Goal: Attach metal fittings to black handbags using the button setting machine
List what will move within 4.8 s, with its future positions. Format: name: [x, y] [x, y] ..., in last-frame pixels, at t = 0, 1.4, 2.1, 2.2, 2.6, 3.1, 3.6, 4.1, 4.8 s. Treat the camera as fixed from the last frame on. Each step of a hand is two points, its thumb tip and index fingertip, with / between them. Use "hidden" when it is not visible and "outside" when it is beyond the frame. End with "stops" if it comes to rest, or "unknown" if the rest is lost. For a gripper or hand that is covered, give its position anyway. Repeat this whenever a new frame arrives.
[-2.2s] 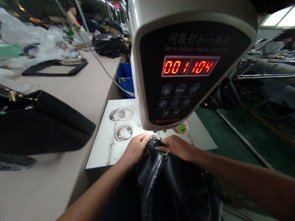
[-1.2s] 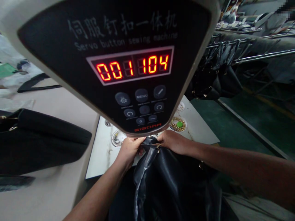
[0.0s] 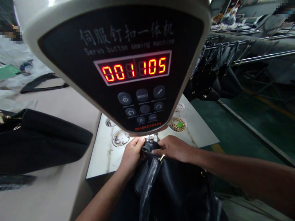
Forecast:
black handbag with gold fittings: [171, 187] [170, 184] [173, 203] [176, 212] outside hidden hidden hidden hidden
left hand: [146, 137]/[146, 144] [147, 136]/[147, 144] [146, 145]/[147, 153] [145, 151]/[148, 158] outside unknown
right hand: [151, 153]/[165, 156] [153, 149]/[161, 153] [154, 164]/[166, 166] [155, 171]/[166, 172] outside unknown

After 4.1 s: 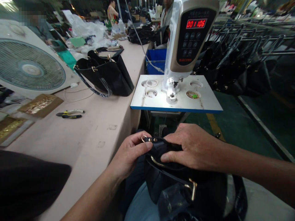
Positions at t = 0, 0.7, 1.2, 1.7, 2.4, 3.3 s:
black handbag with gold fittings: [187, 183] [185, 185] [183, 189] [178, 187] [156, 159] [165, 176]
left hand: [152, 144]/[152, 144] [152, 141]/[149, 149] [147, 151]/[147, 153] [150, 153]/[149, 148] [142, 155]/[150, 156] [148, 165]/[144, 158]
right hand: [161, 157]/[172, 152] [160, 161]/[170, 154] [159, 165]/[167, 159] [159, 160]/[163, 154] [162, 150]/[153, 128] [155, 159]/[153, 158]

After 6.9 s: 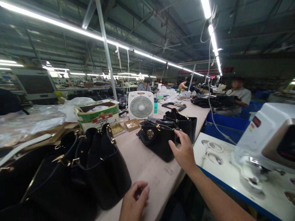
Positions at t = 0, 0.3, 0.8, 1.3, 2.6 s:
black handbag with gold fittings: [159, 140] [157, 140] [158, 148] [161, 144] [159, 148]
left hand: [148, 184]/[147, 186] [149, 154]/[146, 151] [135, 151]/[132, 147] unknown
right hand: [171, 140]/[174, 131] [151, 134]/[154, 122] [171, 140]/[166, 135] [141, 153]/[140, 143] [146, 144]/[141, 141]

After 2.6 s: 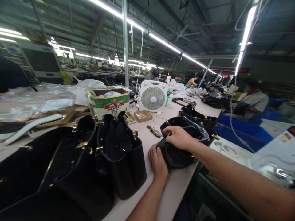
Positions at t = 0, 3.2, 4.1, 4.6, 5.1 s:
black handbag with gold fittings: [182, 144] [182, 126] stops
black handbag with gold fittings: [122, 157] outside outside outside outside
right hand: [168, 138]/[161, 135] outside outside outside outside

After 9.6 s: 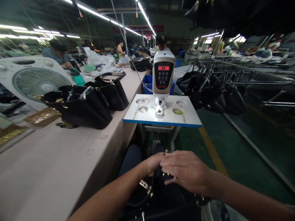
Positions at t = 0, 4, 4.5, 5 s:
black handbag with gold fittings: [164, 193] hidden [158, 156] [159, 128]

